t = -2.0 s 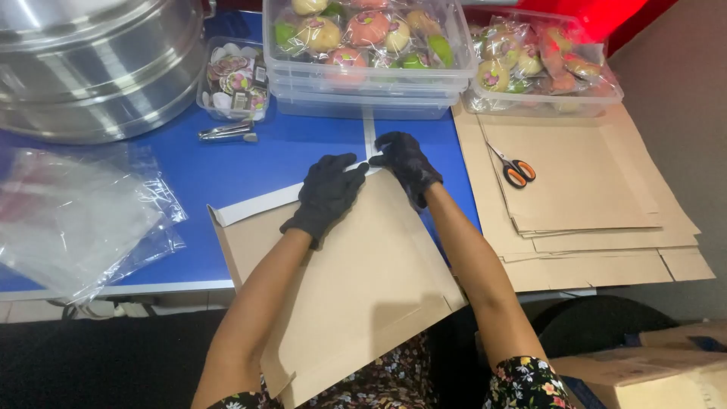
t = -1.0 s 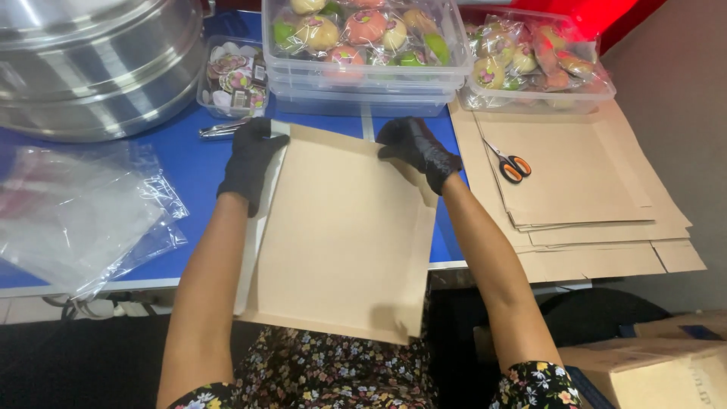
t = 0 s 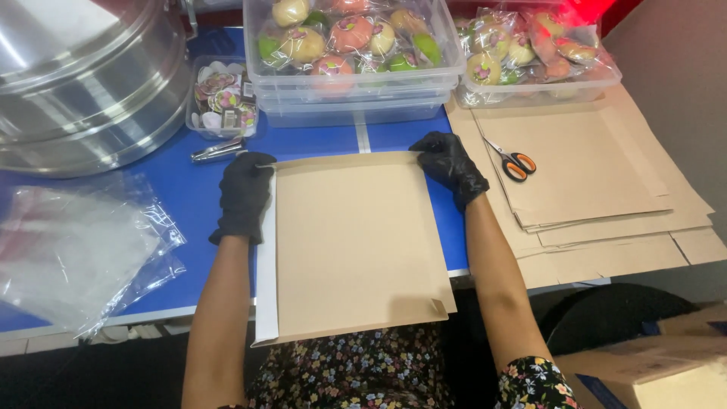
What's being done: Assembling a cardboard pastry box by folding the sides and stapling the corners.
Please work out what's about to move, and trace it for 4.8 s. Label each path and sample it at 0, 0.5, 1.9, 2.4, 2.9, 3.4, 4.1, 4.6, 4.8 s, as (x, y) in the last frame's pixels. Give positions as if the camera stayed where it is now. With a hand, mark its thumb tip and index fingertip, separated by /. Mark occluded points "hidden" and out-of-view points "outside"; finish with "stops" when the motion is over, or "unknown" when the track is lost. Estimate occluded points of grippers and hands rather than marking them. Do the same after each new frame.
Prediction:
brown cardboard box blank with folded sides: (350, 243) (359, 240) (354, 248) (350, 256) (355, 258) stops
left hand: (266, 163)/(269, 155) (268, 165)/(271, 157) (274, 172)/(283, 167) (272, 176)/(287, 172) (310, 198)/(325, 171) (329, 206)/(344, 179) (340, 208)/(342, 174) (293, 179)/(292, 166) (289, 179)/(282, 167)
right hand: (415, 161)/(411, 148) (396, 156)/(401, 131) (407, 168)/(404, 158) (423, 153)/(411, 155) (371, 183)/(375, 183) (357, 185)/(349, 176) (355, 186)/(354, 175) (385, 171)/(384, 164) (377, 172)/(378, 165)

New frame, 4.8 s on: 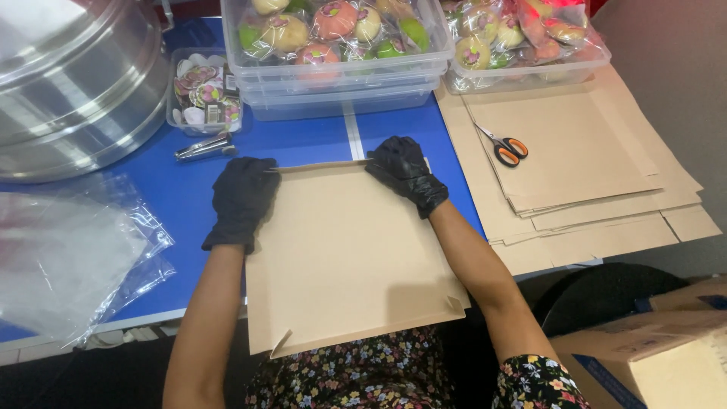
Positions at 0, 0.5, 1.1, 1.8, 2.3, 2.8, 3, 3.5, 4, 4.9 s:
left hand: (277, 175)/(269, 163) (280, 170)/(273, 166) (258, 177)/(267, 159) (258, 167)/(256, 152) (274, 170)/(271, 169) (301, 177)/(300, 174) (319, 179)/(332, 162) (274, 169)/(267, 154) (264, 181)/(263, 156) (260, 188)/(264, 163)
right hand: (367, 165)/(368, 157) (359, 165)/(358, 158) (394, 165)/(380, 154) (400, 159)/(398, 145) (369, 163)/(374, 158) (365, 172)/(370, 165) (351, 173)/(348, 164) (399, 151)/(407, 135) (406, 169)/(398, 150) (398, 159)/(403, 147)

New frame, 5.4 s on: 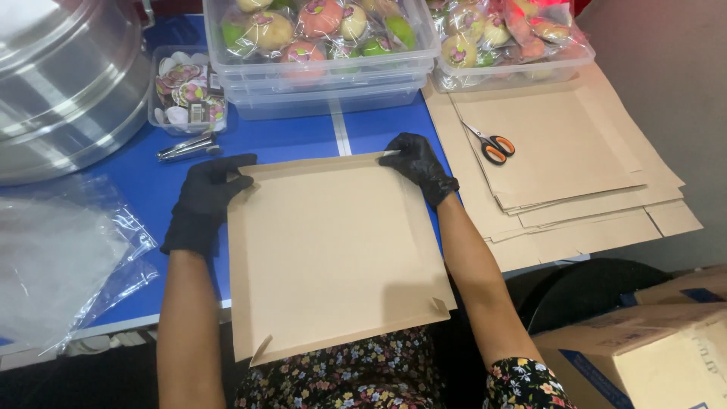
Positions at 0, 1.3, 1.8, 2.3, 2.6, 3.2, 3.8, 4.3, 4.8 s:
brown cardboard box blank with folded sides: (335, 250) (337, 262) (322, 256) (340, 272) (341, 256) (333, 254) (338, 253) (357, 248) (360, 265)
left hand: (259, 178)/(254, 161) (253, 181)/(252, 159) (220, 192)/(221, 178) (263, 231)/(258, 231) (280, 159)/(277, 132) (258, 157)/(248, 149) (266, 165)/(256, 154) (259, 153)/(263, 153) (272, 174)/(272, 164)
right hand: (379, 163)/(384, 152) (377, 172)/(375, 157) (387, 157)/(394, 147) (368, 185)/(370, 158) (325, 161)/(325, 156) (352, 167)/(349, 144) (384, 150)/(380, 141) (400, 154)/(405, 143) (405, 165)/(404, 157)

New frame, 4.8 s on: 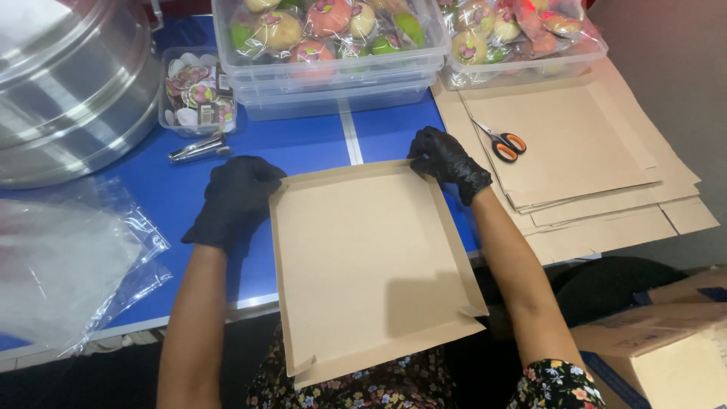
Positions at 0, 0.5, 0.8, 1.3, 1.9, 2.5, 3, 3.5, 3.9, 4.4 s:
brown cardboard box blank with folded sides: (369, 266) (366, 264) (365, 258) (373, 258) (375, 257) (370, 256) (369, 235) (375, 229) (383, 230) (373, 235)
left hand: (280, 176)/(280, 166) (281, 181)/(278, 170) (280, 178)/(277, 167) (286, 176)/(282, 165) (280, 173)/(279, 168) (282, 172)/(272, 166) (275, 144)/(266, 139) (276, 149)/(271, 141) (283, 150)/(273, 144) (239, 141)/(236, 154)
right hand: (413, 165)/(412, 157) (404, 168)/(399, 154) (400, 173)/(391, 152) (283, 183)/(285, 172) (322, 180)/(309, 167) (409, 155)/(411, 146) (399, 140)/(396, 128) (272, 162)/(286, 161) (293, 167)/(290, 152) (413, 125)/(414, 125)

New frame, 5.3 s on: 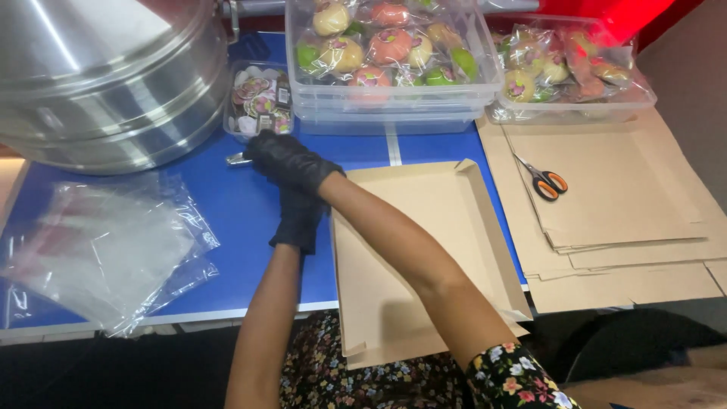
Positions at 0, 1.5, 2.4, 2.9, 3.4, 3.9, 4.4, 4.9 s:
metal stapler: (250, 156) (359, 159) (399, 144) (406, 150) (399, 148) (357, 159) (353, 157) (359, 149)
left hand: (322, 157)/(322, 156) (332, 164)/(327, 157) stops
right hand: (258, 163)/(249, 151) (343, 163)/(350, 148) (401, 145)/(393, 138) (417, 154)/(391, 141) (405, 149)/(387, 139) (343, 172)/(348, 148) (342, 170)/(344, 150) (348, 162)/(352, 141)

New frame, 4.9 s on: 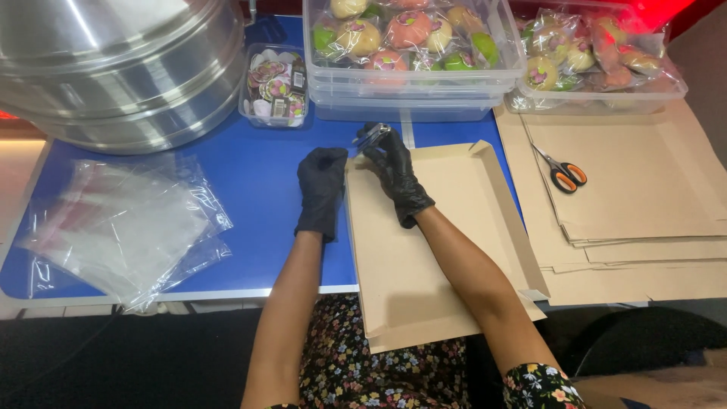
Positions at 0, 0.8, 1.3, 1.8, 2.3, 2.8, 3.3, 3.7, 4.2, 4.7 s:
metal stapler: (370, 136) (362, 142) (395, 132) (379, 130) (355, 145) (359, 142) (356, 141) (355, 140) (349, 149) (345, 152)
left hand: (344, 153)/(340, 148) (346, 154)/(341, 149) (343, 154)/(339, 148) (343, 152)/(340, 148) (344, 154)/(340, 150) (349, 153)/(341, 142) (337, 162)/(339, 148) (335, 157)/(336, 137) (355, 165)/(348, 139) (351, 170)/(345, 143)
right hand: (359, 150)/(363, 128) (354, 155)/(358, 128) (394, 138)/(389, 117) (365, 150)/(370, 121) (346, 156)/(347, 139) (347, 149)/(349, 143) (345, 145)/(352, 136) (342, 153)/(346, 138) (342, 155)/(344, 146) (338, 155)/(344, 145)

